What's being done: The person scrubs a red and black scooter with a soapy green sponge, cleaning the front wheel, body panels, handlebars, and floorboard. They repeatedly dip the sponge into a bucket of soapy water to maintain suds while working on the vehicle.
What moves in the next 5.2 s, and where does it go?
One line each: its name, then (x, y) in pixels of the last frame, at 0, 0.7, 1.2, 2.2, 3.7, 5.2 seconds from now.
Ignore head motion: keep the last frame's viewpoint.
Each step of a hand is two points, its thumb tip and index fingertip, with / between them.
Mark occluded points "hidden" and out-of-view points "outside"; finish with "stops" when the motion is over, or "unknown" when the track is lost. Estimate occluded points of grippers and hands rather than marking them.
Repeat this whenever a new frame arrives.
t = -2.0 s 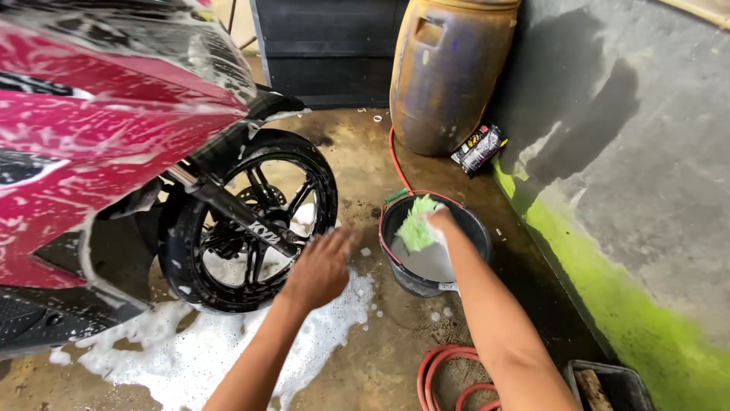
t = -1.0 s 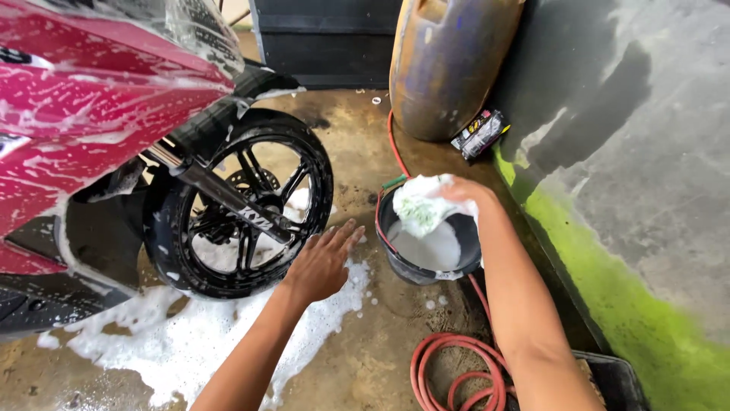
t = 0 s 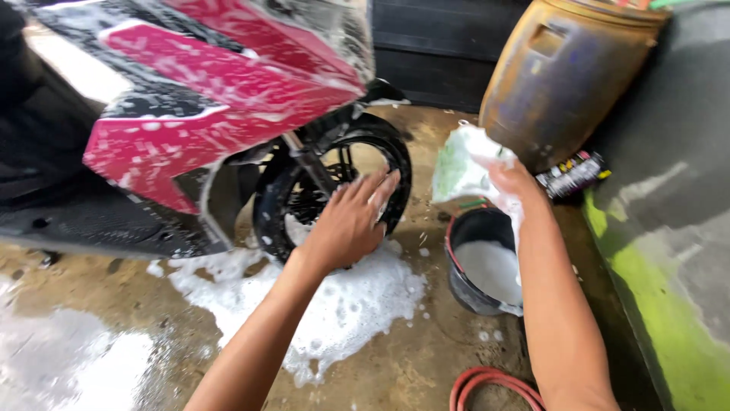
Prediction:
green soapy sponge cloth: (465, 166) outside outside (354, 41) outside outside
left hand: (378, 230)/(395, 171) (221, 168)/(192, 73) outside outside outside outside
right hand: (475, 159)/(467, 151) outside outside (338, 56)/(350, 20) (245, 7)/outside (244, 27)/outside

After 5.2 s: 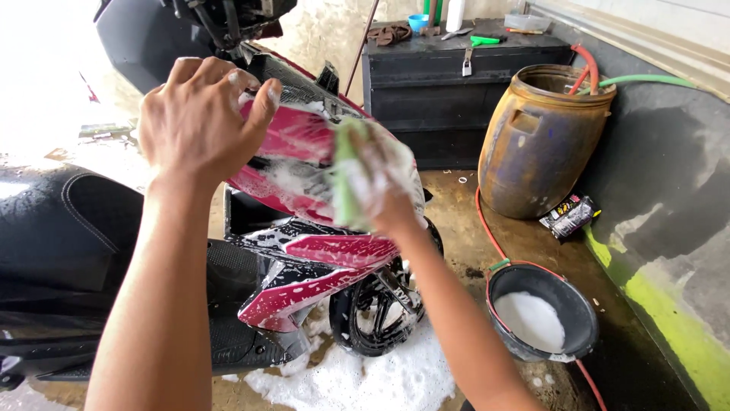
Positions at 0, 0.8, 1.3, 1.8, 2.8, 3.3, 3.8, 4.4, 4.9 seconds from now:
green soapy sponge cloth: (356, 174) (270, 185) (402, 176) (322, 189) (319, 213) (382, 181) (341, 190) (413, 183) (357, 189)
left hand: (279, 81)/(237, 88) (269, 79)/(244, 78) (272, 75)/(238, 89) (275, 114)/(268, 91) (254, 118)/(254, 94) (252, 118)/(251, 96) (250, 122)/(248, 100) (255, 119)/(249, 106) (259, 117)/(247, 106)
right hand: (340, 199)/(350, 136) (246, 201)/(245, 164) (377, 196)/(401, 143) (298, 210)/(303, 153) (291, 239)/(284, 184) (381, 156)/(387, 134) (312, 195)/(318, 162) (397, 185)/(410, 153) (327, 192)/(343, 157)

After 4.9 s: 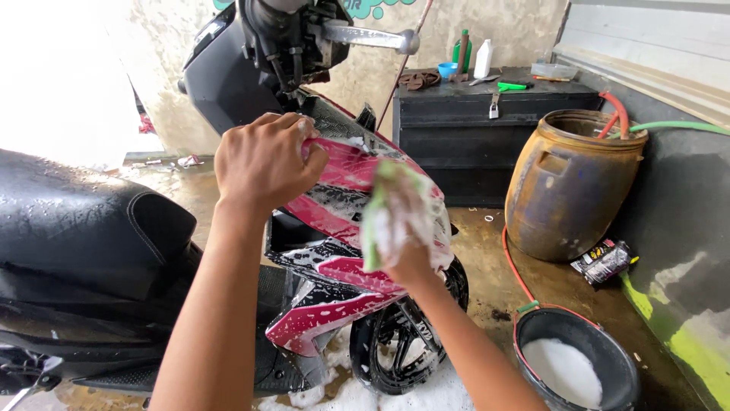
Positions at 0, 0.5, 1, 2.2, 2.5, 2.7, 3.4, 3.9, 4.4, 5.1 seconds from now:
green soapy sponge cloth: (390, 213) (355, 195) (413, 197) (442, 231) (411, 236) (390, 245) (328, 265) (384, 280) (414, 219) (408, 196)
left hand: (311, 149)/(301, 139) (307, 135)/(300, 139) (304, 132)/(296, 141) (300, 129)/(289, 135) (297, 128)/(288, 135) (291, 127)/(289, 131) (296, 119)/(281, 138) (282, 126)/(275, 145) (287, 128)/(284, 137) (285, 140)/(279, 143)
right hand: (363, 216)/(379, 185) (342, 217)/(340, 163) (400, 200)/(400, 164) (428, 239)/(445, 216) (388, 226)/(410, 206) (369, 258)/(381, 219) (321, 286)/(312, 255) (379, 258)/(359, 260) (390, 233)/(404, 204) (404, 226)/(405, 186)

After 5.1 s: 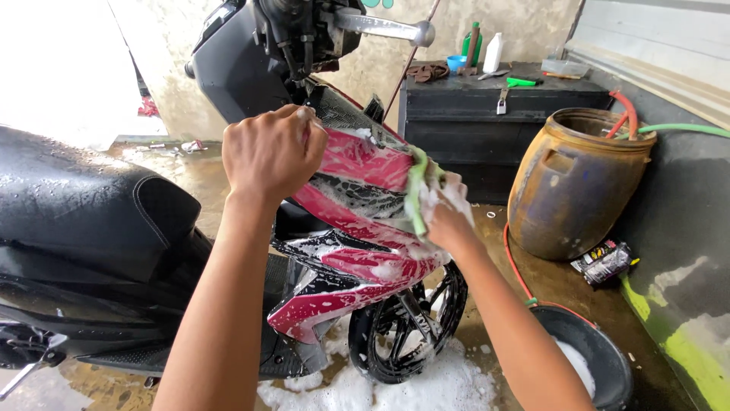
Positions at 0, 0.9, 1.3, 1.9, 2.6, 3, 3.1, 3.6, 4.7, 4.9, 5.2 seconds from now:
green soapy sponge cloth: (422, 192) (396, 188) (384, 146) (389, 201) (390, 184) (463, 240) (492, 269) (551, 397) (546, 383) (552, 365) (554, 298)
left hand: (309, 130)/(302, 133) (309, 142)/(307, 136) (308, 141)/(307, 138) (299, 148)/(297, 137) (313, 151)/(306, 132) (372, 199)/(363, 157) (423, 244)/(420, 208) outside/(522, 402) (482, 404)/(500, 374) (475, 389)/(491, 353) (471, 362)/(484, 311)
right hand: (416, 221)/(420, 181) (391, 188)/(385, 163) (389, 152)/(385, 142) (382, 210)/(379, 191) (395, 187)/(394, 173) (479, 224)/(459, 224) (523, 253)/(498, 258) (542, 397)/(556, 396) (555, 393)/(551, 381) (550, 367)/(550, 350) (556, 299)/(554, 280)

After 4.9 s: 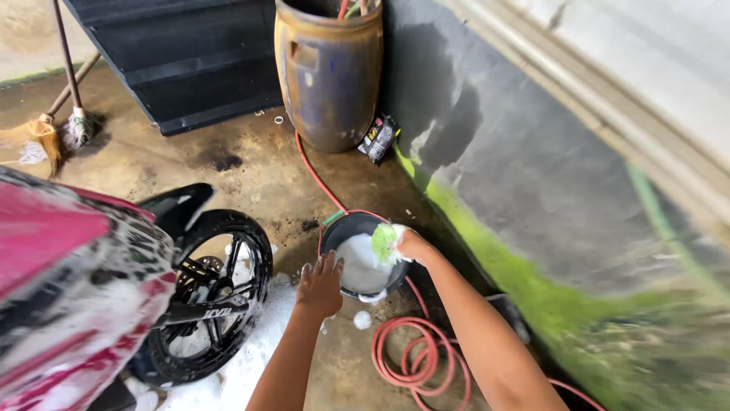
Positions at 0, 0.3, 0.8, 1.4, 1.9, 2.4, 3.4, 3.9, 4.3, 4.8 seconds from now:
green soapy sponge cloth: (387, 242) (356, 208) (239, 155) outside outside outside outside outside outside outside
left hand: (333, 292)/(339, 259) (304, 289)/(305, 243) outside outside outside outside outside outside outside outside
right hand: (385, 245)/(384, 232) (355, 210)/(355, 191) (233, 144)/(219, 128) outside outside outside outside outside outside outside

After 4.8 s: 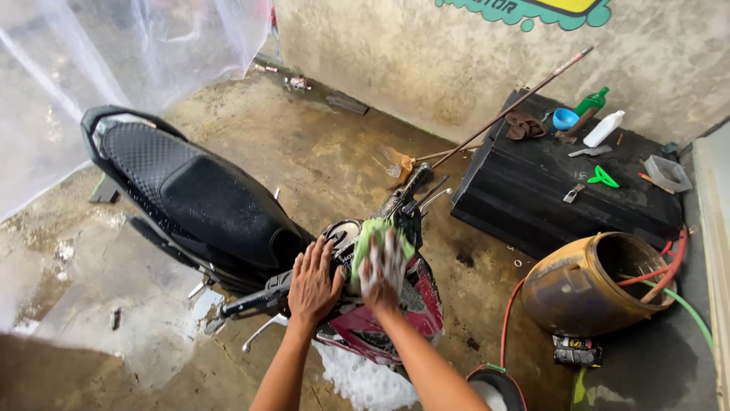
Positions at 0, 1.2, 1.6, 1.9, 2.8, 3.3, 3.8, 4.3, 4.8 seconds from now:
green soapy sponge cloth: (379, 251) (391, 240) (406, 223) (380, 267) (362, 282) (384, 230) (370, 270) (373, 244) (379, 253)
right hand: (365, 256)/(370, 233) (382, 239)/(400, 224) (391, 236)/(401, 224) (363, 270)/(378, 242) (348, 288)/(366, 259) (371, 229)/(382, 205) (351, 284)/(358, 256) (357, 249)/(367, 225) (358, 264)/(368, 234)

